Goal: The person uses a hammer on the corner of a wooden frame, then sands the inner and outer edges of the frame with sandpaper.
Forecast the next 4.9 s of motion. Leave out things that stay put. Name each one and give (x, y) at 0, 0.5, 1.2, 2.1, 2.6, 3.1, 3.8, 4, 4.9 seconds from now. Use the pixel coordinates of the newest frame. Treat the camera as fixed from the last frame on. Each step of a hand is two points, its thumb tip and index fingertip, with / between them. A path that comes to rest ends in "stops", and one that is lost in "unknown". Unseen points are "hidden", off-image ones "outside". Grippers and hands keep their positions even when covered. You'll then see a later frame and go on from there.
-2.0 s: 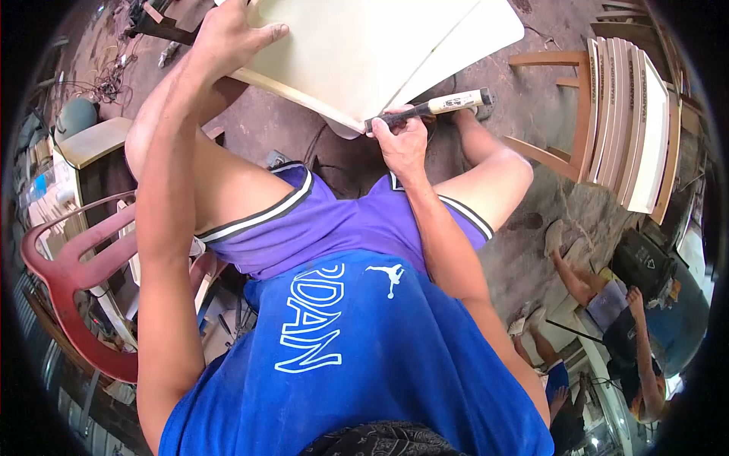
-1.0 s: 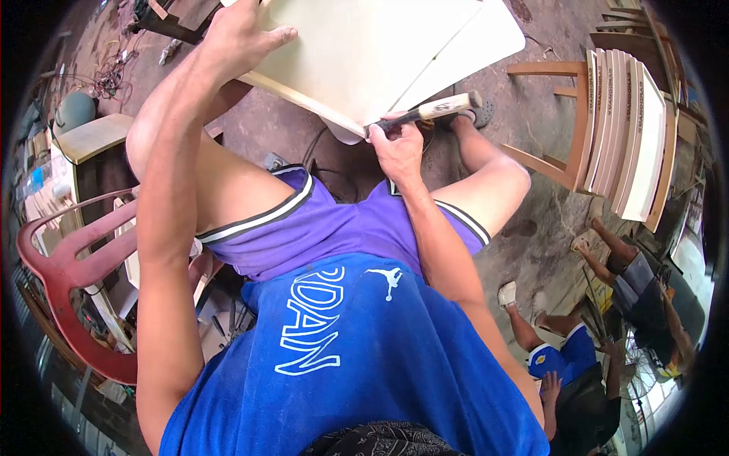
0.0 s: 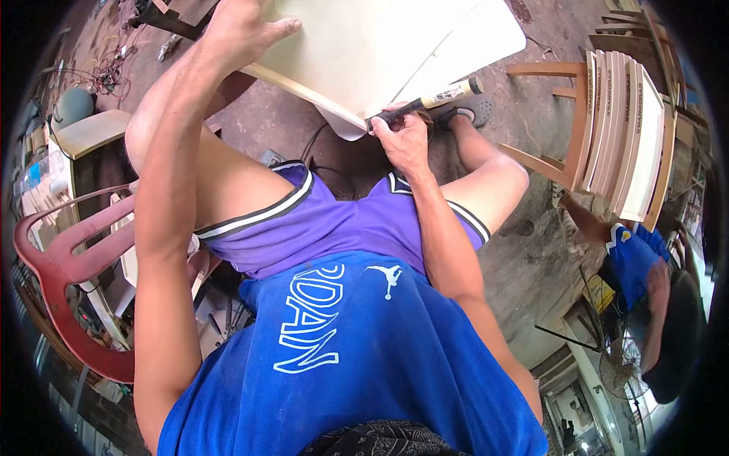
light wooden tray frame: (353, 38) (352, 37) (349, 38) (353, 38) (356, 39) (356, 38) (356, 39) (355, 38) (373, 33)
chisel with pale wooden handle: (421, 104) (433, 92) (422, 102) stops

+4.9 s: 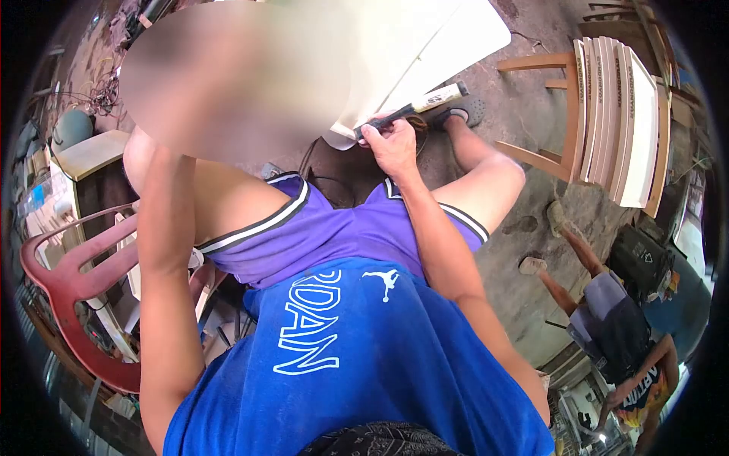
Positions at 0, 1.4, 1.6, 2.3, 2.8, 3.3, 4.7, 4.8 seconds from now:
light wooden tray frame: (353, 43) (395, 50) (374, 41) (381, 22) (448, 27) (390, 14) (390, 59) (327, 54)
chisel with pale wooden handle: (411, 109) outside (502, 445) hidden hidden hidden hidden hidden
left hand: (276, 39)/outside (290, 77)/(293, 22) (266, 53)/(280, 11) (260, 74)/(273, 14) (367, 110)/(390, 31) (326, 103)/(319, 77) (321, 145)/(295, 104) (306, 159)/(266, 111)
right hand: (365, 127)/(370, 121) outside (489, 452)/(488, 451) (599, 354)/(610, 347) (454, 117)/(455, 119) (441, 103)/(443, 104) (452, 113)/(452, 113) (448, 119)/(447, 117)

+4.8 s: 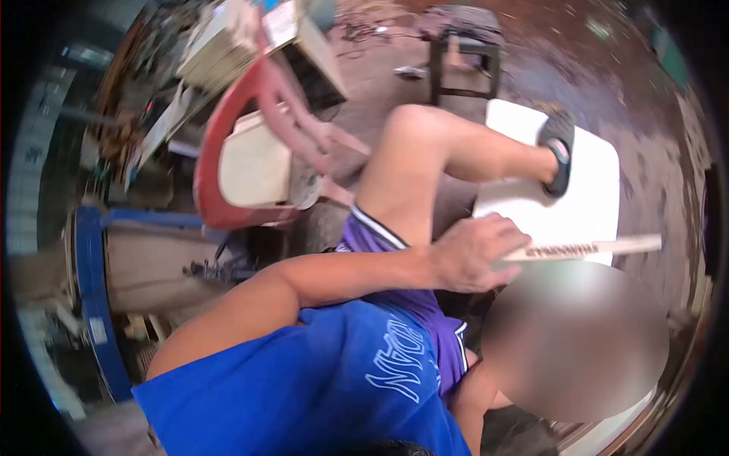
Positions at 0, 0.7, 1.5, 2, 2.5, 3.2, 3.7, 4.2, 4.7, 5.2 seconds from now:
light wooden tray frame: (564, 252) (549, 247) (583, 265) (591, 266) (606, 278) (620, 288) (565, 227) (545, 208) (537, 207) (535, 206)
round sandpaper disc: (305, 188) (305, 188) (323, 185) (319, 186) (320, 195) (589, 276) (540, 289) (507, 256) (498, 256) (487, 252)
left hand: (512, 271)/(524, 238) (495, 275)/(517, 244) (316, 186)/(315, 184) (306, 192)/(304, 190) (319, 194)/(312, 184) (574, 267)/(590, 243) (526, 203)/(555, 183) (518, 172)/(534, 150) (515, 167)/(528, 139) (511, 167)/(523, 136)
right hand: (516, 315)/(516, 313) (567, 288)/(590, 284) (542, 257)/(555, 243) (548, 257)/(557, 244) (547, 257)/(563, 251) (574, 279)/(593, 255) (533, 283)/(536, 286) (499, 257)/(509, 254) (497, 257)/(495, 255) (491, 250)/(488, 252)

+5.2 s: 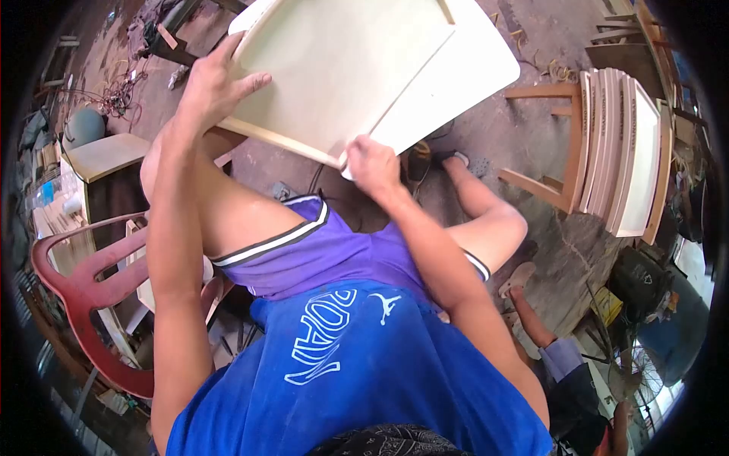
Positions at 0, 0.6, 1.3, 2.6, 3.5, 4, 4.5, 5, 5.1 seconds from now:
light wooden tray frame: (336, 71) (337, 75) (339, 78) (346, 82) (352, 95) (352, 93) (352, 98) (378, 102) (376, 105)
round sandpaper disc: (351, 152) (353, 152) (352, 158) (349, 179) (343, 179) (364, 167) (373, 183) (372, 173) (384, 172)
left hand: (265, 76)/(246, 36) (268, 79)/(250, 36) (270, 78)/(251, 37) (281, 102)/(287, 47) (287, 106)/(291, 57) (281, 101)/(283, 56) (283, 101)/(281, 59) (329, 132)/(334, 72) (328, 129)/(333, 68)
right hand: (352, 145)/(355, 148) (349, 157)/(349, 154) (344, 160)/(353, 156) (347, 177)/(344, 165) (338, 186)/(334, 170) (368, 168)/(367, 160) (369, 183)/(368, 178) (372, 173)/(370, 168) (378, 169)/(377, 167)

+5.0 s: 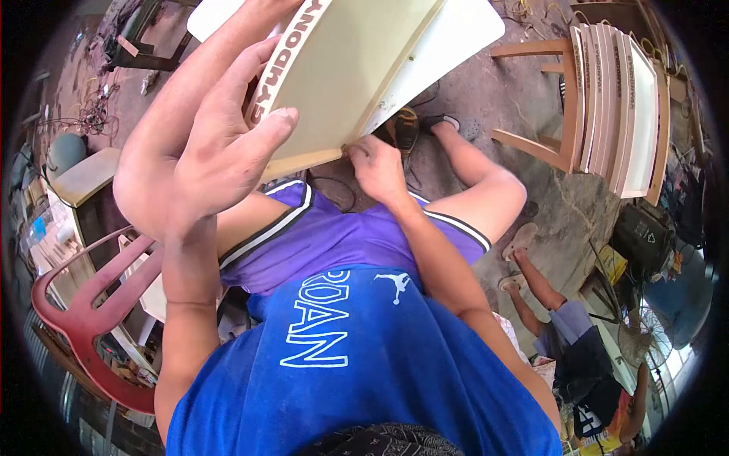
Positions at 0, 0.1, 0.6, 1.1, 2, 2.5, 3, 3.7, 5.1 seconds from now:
light wooden tray frame: (342, 71) (339, 74) (383, 79) (394, 78) (340, 67) (337, 68) (337, 68) (341, 66) (340, 49)
round sandpaper disc: (355, 148) (368, 145) (363, 142) (358, 147) (359, 146) (355, 145) (362, 145) (384, 115) (391, 103)
left hand: (288, 115)/(289, 46) (286, 112)/(285, 42) (326, 126)/(335, 39) (321, 119)/(338, 40) (269, 77)/(271, 14) (271, 84)/(263, 27) (261, 82)/(257, 30) (261, 84)/(260, 27) (248, 62)/(244, 16)
right hand: (354, 148)/(353, 144) (361, 144)/(361, 141) (357, 144)/(365, 141) (354, 149)/(361, 146) (352, 146)/(358, 144) (346, 146)/(352, 146) (349, 145)/(360, 143) (376, 116)/(384, 112) (385, 100)/(396, 101)

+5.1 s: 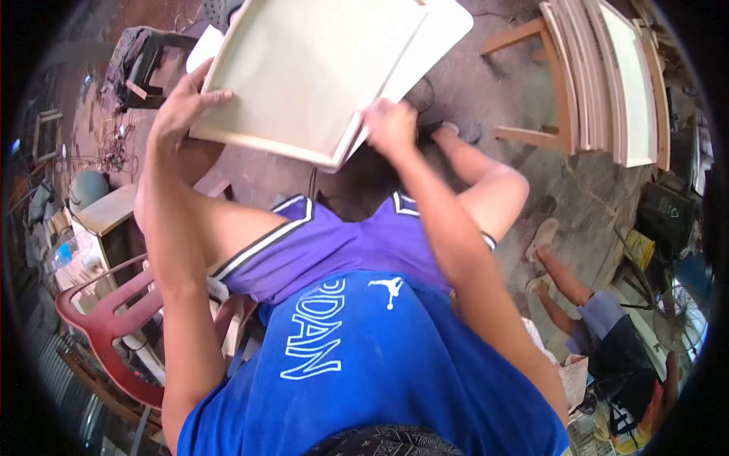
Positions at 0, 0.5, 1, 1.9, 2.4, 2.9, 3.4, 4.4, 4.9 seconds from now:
light wooden tray frame: (310, 71) (314, 62) (314, 47) (288, 20) (289, 6) (284, 8) (281, 8) (294, 4) (278, 9)
round sandpaper disc: (371, 113) (383, 99) (379, 106) (368, 102) (379, 94) (365, 90) (348, 80) (363, 89) (323, 77)
left hand: (232, 95)/(225, 56) (221, 96)/(218, 62) (249, 126)/(239, 122) unknown
right hand: (365, 111)/(376, 110) (372, 101)/(379, 103) (366, 108)/(374, 111) (380, 119)/(374, 99) (384, 113)/(381, 94) (373, 115)/(372, 94) (359, 106)/(358, 79) (374, 107)/(367, 89) (355, 101)/(344, 78)

